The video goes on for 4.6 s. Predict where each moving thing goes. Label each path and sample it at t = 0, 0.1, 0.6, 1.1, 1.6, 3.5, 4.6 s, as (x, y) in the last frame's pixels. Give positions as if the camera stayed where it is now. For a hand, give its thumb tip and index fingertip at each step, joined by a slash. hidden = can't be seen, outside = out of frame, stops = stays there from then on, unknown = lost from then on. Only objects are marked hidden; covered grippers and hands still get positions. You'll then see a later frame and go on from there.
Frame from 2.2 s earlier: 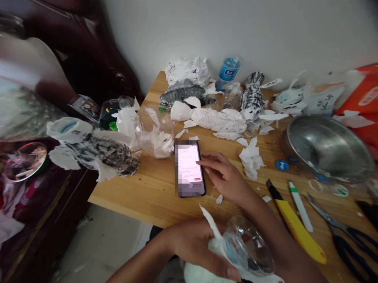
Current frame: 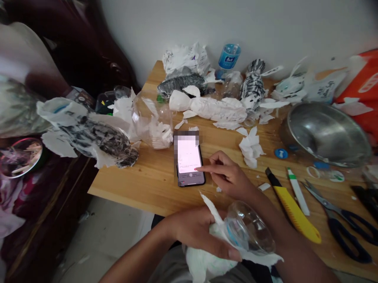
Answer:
plastic bottle wrapped in white paper with a clear funnel top: (220, 245) (220, 245) (217, 243) (220, 243) (219, 242) hidden (202, 237)
left hand: (245, 267)/(245, 252) (247, 276)/(246, 253) (248, 279)/(247, 255) (242, 264)/(244, 252) (245, 282)/(245, 250) unknown
right hand: (213, 171)/(196, 170) (213, 174)/(196, 175) (209, 177)/(200, 166) (218, 180)/(206, 171) (215, 178)/(202, 169) (202, 181)/(199, 163) (210, 175)/(196, 163)

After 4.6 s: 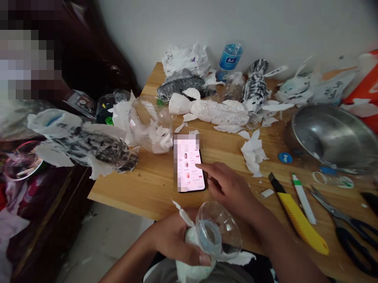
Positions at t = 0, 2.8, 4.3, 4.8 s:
plastic bottle wrapped in white paper with a clear funnel top: (202, 248) (233, 277) outside outside
left hand: (214, 282)/(217, 253) (241, 266)/(236, 222) unknown

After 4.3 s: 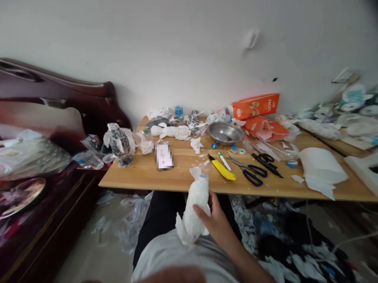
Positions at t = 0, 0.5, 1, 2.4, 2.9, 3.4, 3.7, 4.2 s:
plastic bottle wrapped in white paper with a clear funnel top: (196, 208) (192, 209) (190, 200) hidden hidden (165, 187) (168, 185) hidden
right hand: (195, 204)/(202, 190) (191, 209)/(198, 189) (188, 200)/(197, 182) unknown

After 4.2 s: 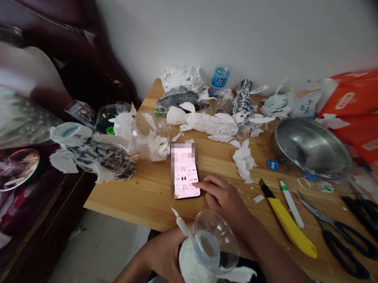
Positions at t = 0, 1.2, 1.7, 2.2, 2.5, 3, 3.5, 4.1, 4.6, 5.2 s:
right hand: (208, 189)/(192, 186) (206, 186)/(190, 177) (207, 186)/(192, 181) (206, 187)/(190, 183) (206, 189)/(189, 185) (206, 188)/(190, 186) (207, 186)/(192, 176) (205, 186)/(190, 175) (205, 186)/(194, 169) (205, 186)/(191, 172)

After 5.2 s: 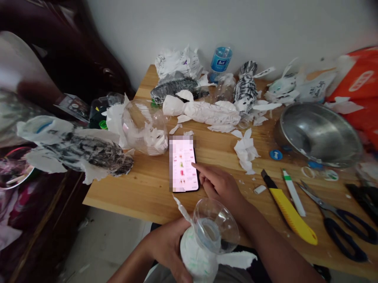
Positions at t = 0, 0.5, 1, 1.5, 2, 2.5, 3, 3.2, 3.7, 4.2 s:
left hand: outside/(217, 229) outside/(219, 230) outside/(219, 227) outside/(209, 242) outside/(209, 233) outside/(212, 227) outside/(213, 231) outside/(216, 229) outside/(220, 226) outside/(220, 231)
right hand: (205, 179)/(191, 166) (204, 179)/(188, 172) (207, 179)/(192, 176) (274, 243)/(250, 217) (208, 190)/(192, 185) (209, 179)/(190, 169) (208, 179)/(191, 171) stops

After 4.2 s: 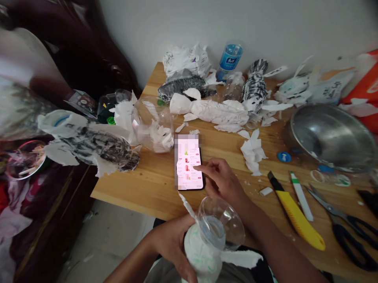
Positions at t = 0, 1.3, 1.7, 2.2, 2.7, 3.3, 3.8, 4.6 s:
plastic bottle wrapped in white paper with a clear funnel top: (206, 246) (205, 241) (205, 241) (205, 243) (206, 244) (207, 245) (206, 244) (205, 238)
left hand: outside/(225, 229) outside/(221, 224) outside/(220, 226) outside/(223, 225) outside/(222, 226) outside/(227, 229) outside/(226, 226) outside/(216, 221)
right hand: (211, 178)/(195, 168) (220, 178)/(200, 170) (216, 172)/(197, 159) (216, 175)/(197, 163) (217, 177)/(197, 175) (216, 176)/(195, 171) (215, 176)/(195, 164) (214, 178)/(193, 172)

